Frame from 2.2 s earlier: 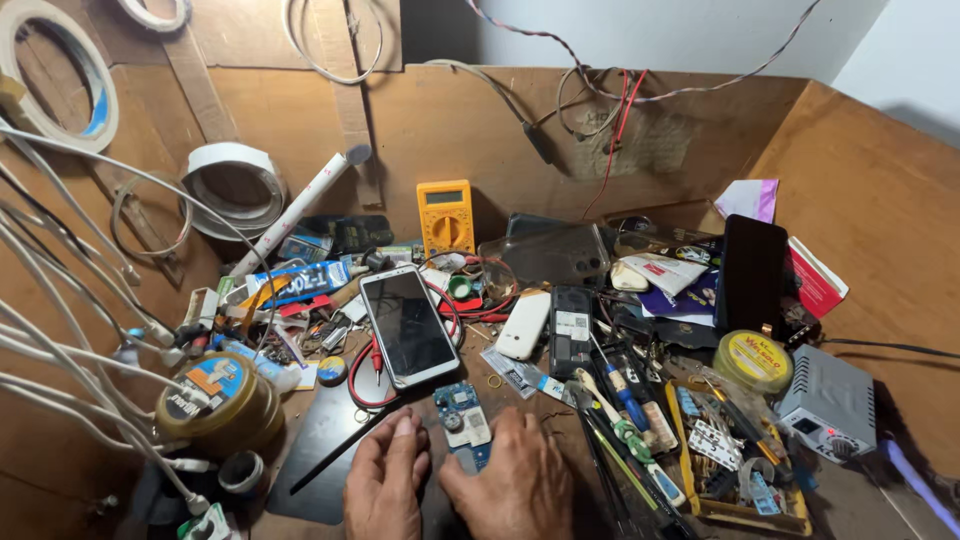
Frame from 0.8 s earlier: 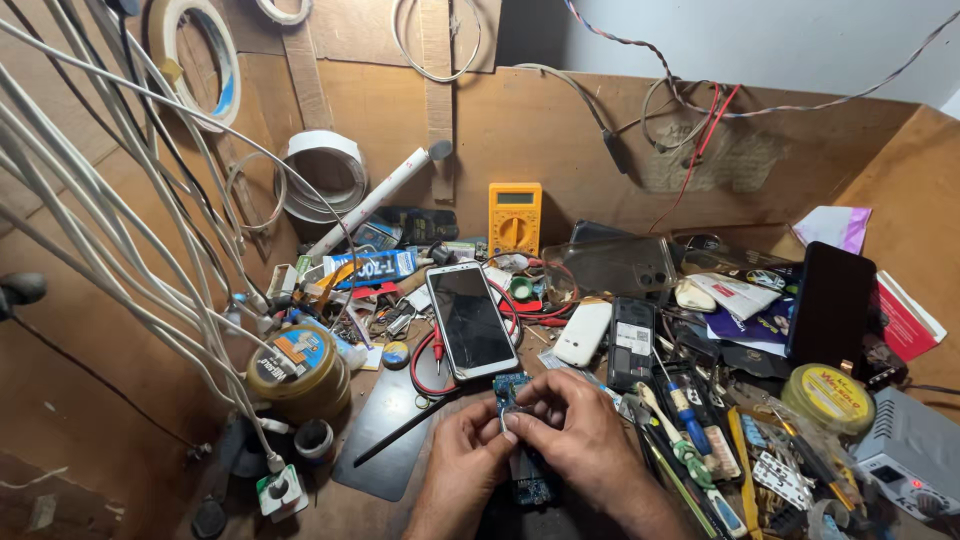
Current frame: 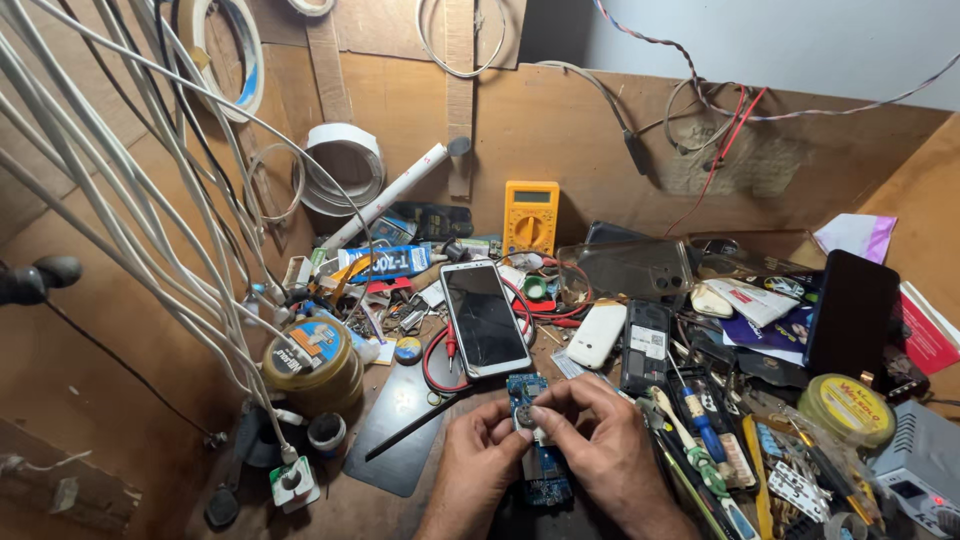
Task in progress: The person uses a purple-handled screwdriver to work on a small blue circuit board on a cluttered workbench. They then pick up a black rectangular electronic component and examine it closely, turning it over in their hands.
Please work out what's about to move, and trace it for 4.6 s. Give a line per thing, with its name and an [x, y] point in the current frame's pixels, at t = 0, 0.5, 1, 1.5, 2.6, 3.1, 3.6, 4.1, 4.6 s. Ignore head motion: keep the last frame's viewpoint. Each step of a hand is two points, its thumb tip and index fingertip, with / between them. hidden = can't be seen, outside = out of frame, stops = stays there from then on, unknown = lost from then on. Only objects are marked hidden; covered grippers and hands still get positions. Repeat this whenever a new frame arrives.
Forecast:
left hand: [531, 428]/[535, 407] [522, 419]/[537, 412] [526, 412]/[539, 408] [526, 429]/[537, 404] [528, 435]/[535, 402] [528, 433]/[537, 403] [527, 433]/[538, 402] [525, 432]/[535, 402] [527, 388]/[534, 402]
right hand: [536, 415]/[539, 405] [534, 411]/[541, 411] [578, 390]/[584, 388] [563, 400]/[566, 389] [571, 423]/[559, 399] [533, 425]/[543, 401] [540, 399]/[547, 380] [566, 398]/[562, 381] [562, 409]/[559, 390]

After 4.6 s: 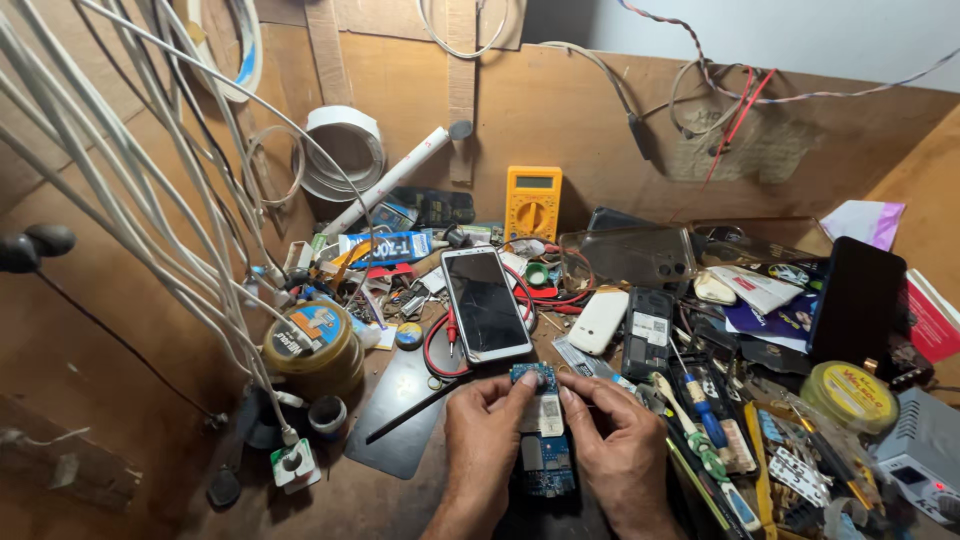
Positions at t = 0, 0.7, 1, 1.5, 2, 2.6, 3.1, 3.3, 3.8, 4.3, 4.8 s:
black phone housing frame: hidden hidden hidden hidden hidden hidden hidden [709, 318] [727, 310] [779, 276] [602, 403]
left hand: [530, 374]/[538, 388] [531, 379]/[533, 391] [528, 378]/[530, 390] [528, 380]/[530, 392] [529, 379]/[533, 392] [529, 379]/[535, 392] [495, 370]/[524, 395] [490, 358]/[511, 392] [504, 373]/[536, 400] [519, 378]/[533, 404] [525, 407]/[532, 391]
right hand: [565, 394]/[563, 376] [549, 410]/[552, 391] [589, 394]/[595, 365] [567, 414]/[571, 384] [553, 423]/[562, 386] [559, 411]/[572, 379] [733, 328]/[733, 305] [714, 340]/[712, 313] [724, 328]/[726, 296] [797, 267]/[795, 239] [651, 429]/[646, 406]

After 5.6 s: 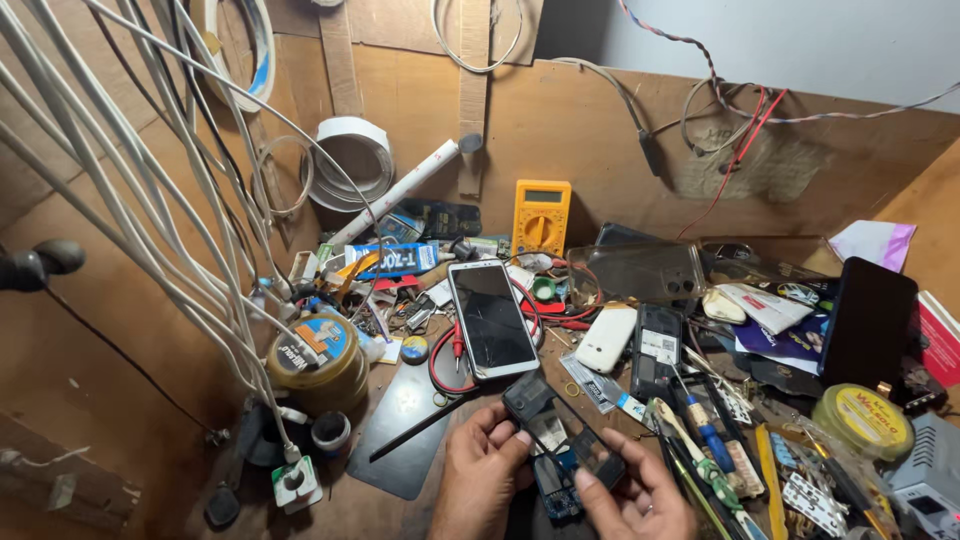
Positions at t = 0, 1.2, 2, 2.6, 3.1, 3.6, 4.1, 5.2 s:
blue phone circuit board: [552, 465] [549, 445] [552, 449] [566, 461] [573, 463] [572, 466] [553, 432] [573, 442]
black phone housing frame: [562, 430] [552, 447] [555, 452] [569, 465] [577, 466] [575, 469] [560, 437] [570, 443]
left hand: [527, 434]/[530, 403] [503, 404]/[525, 409] [521, 411]/[526, 402] [539, 426]/[541, 411] [546, 424]/[549, 413] [542, 418]/[547, 410] [531, 409]/[544, 380] [570, 396]/[550, 363]
right hand: [585, 476]/[608, 434] [541, 496]/[588, 455] [558, 489]/[593, 450] [567, 408]/[564, 408] [566, 409]/[564, 406] [574, 414]/[571, 409] [555, 447]/[566, 415] [582, 419]/[564, 393]

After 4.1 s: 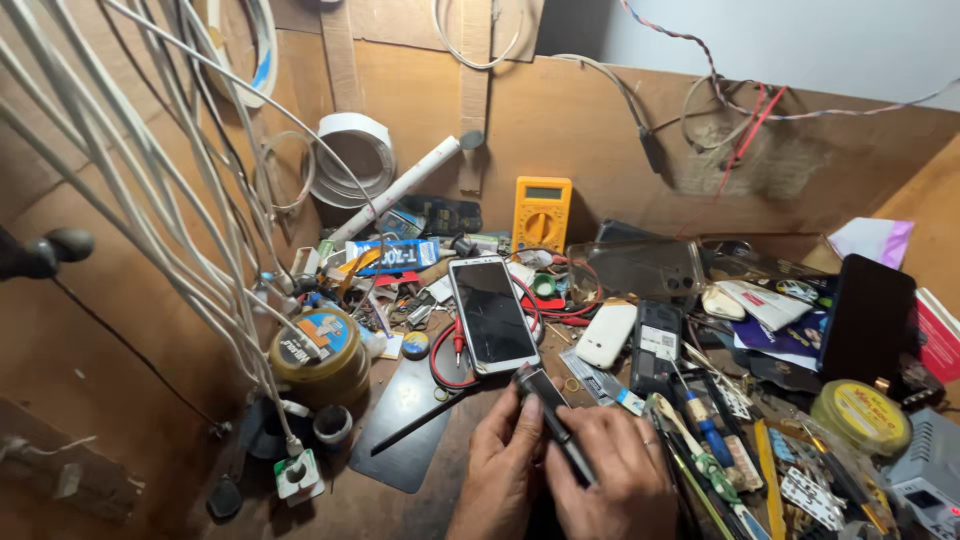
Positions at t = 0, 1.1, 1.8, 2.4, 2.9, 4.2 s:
blue phone circuit board: [555, 424] [569, 433] [591, 421] [586, 429] [557, 437] [549, 461]
black phone housing frame: [561, 430] [572, 437] [594, 426] [587, 432] [551, 439] [550, 463]
left hand: [532, 402]/[546, 373] [572, 389]/[552, 356] [604, 393]/[570, 360] [603, 400]/[578, 368] [548, 393]/[559, 371] [559, 439]/[554, 388]
right hand: [556, 440]/[568, 408] [583, 413]/[566, 387] [610, 415]/[578, 398] [596, 429]/[577, 404] [579, 432]/[576, 394] [579, 411]/[564, 404]

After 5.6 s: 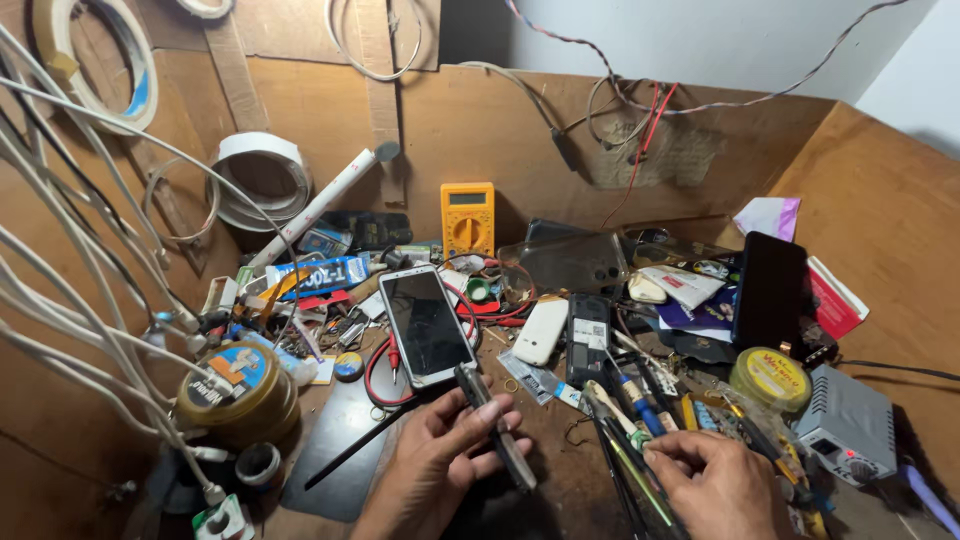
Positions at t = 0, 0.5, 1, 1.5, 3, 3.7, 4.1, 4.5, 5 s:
blue phone circuit board: [495, 428] [496, 440] [495, 437] [508, 440] [499, 428] [488, 420] [472, 417] [489, 426] [479, 423]
black phone housing frame: [492, 430] [493, 443] [491, 442] [503, 443] [497, 432] [484, 423] [468, 418] [486, 427] [473, 424]
thin yellow-green screwdriver: [639, 480] [639, 480] [639, 480] [639, 480] [631, 395] [549, 424] [541, 426] hidden hidden
left hand: [485, 407]/[494, 390] [490, 423]/[486, 390] [485, 425]/[483, 385] [499, 430]/[502, 404] [501, 424]/[480, 385] [499, 429]/[482, 397] [492, 425]/[466, 382] [512, 429]/[473, 384] [488, 426]/[476, 382]
right hand: [650, 457]/[658, 452] [751, 406]/[761, 403] [762, 439]/[776, 438] [649, 410]/[665, 408] [637, 419]/[640, 392] [542, 430]/[537, 409] [548, 433]/[548, 409] [530, 414]/[511, 424] [502, 435]/[492, 419]

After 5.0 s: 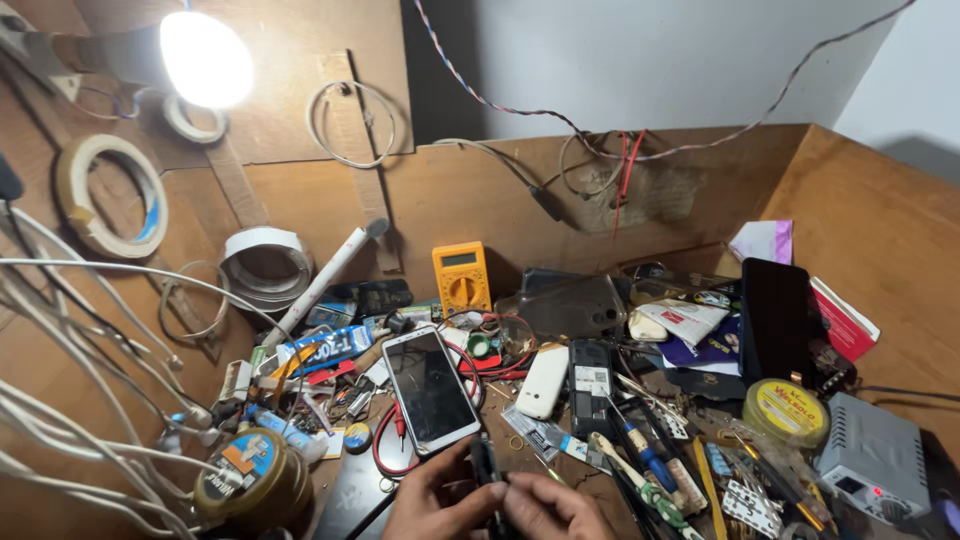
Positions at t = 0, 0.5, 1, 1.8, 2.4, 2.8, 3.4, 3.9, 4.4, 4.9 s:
blue phone circuit board: [489, 483] [471, 492] [475, 489] [484, 489] [487, 489] [486, 486] [486, 486] [487, 486] [484, 490] [488, 500]
black phone housing frame: [483, 484] [463, 493] [466, 491] [474, 495] [477, 496] [476, 494] [475, 495] [478, 495] [478, 496] [484, 506]
left hand: [496, 487]/[484, 438] [470, 495]/[462, 443] [466, 493]/[467, 446] [468, 498]/[477, 458] [472, 499]/[477, 458] [475, 501]/[482, 455] [467, 501]/[482, 452] [479, 496]/[479, 458] [482, 494]/[475, 455] [482, 485]/[463, 453]
right hand: [514, 494]/[504, 476] [492, 521]/[484, 474] [492, 521]/[483, 474] [500, 515]/[483, 471] [506, 511]/[489, 471] [509, 513]/[493, 468] [504, 514]/[494, 469] [505, 506]/[488, 464] [508, 509]/[493, 469] [580, 451]/[573, 436]

